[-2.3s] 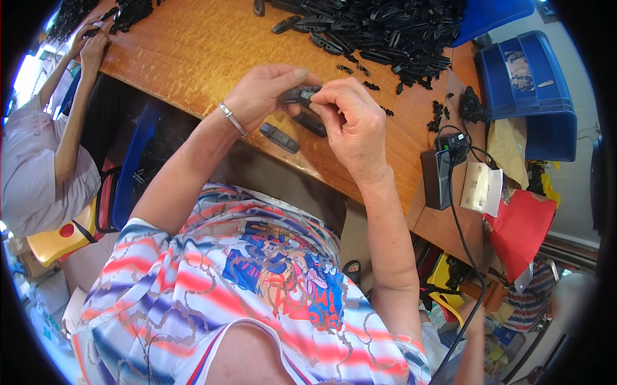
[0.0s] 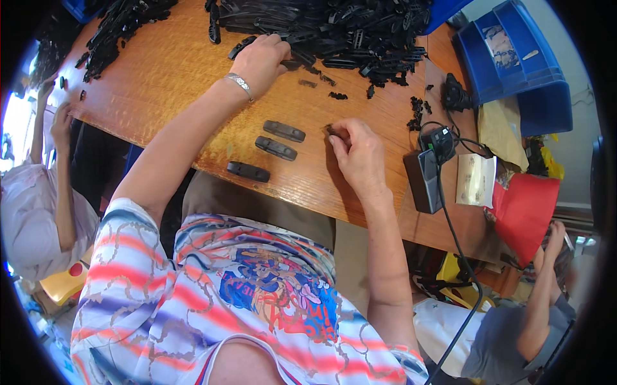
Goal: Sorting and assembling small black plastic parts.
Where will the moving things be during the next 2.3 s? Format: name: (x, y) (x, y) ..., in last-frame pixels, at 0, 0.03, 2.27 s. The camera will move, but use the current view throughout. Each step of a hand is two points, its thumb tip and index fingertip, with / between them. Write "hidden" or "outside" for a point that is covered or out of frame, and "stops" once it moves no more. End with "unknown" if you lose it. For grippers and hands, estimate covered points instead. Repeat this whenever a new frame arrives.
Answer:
left hand: (282, 65)/(285, 54) (282, 66)/(284, 55) (222, 88)/(224, 76)
right hand: (335, 138)/(338, 132) (334, 136)/(336, 130) (341, 106)/(344, 101)

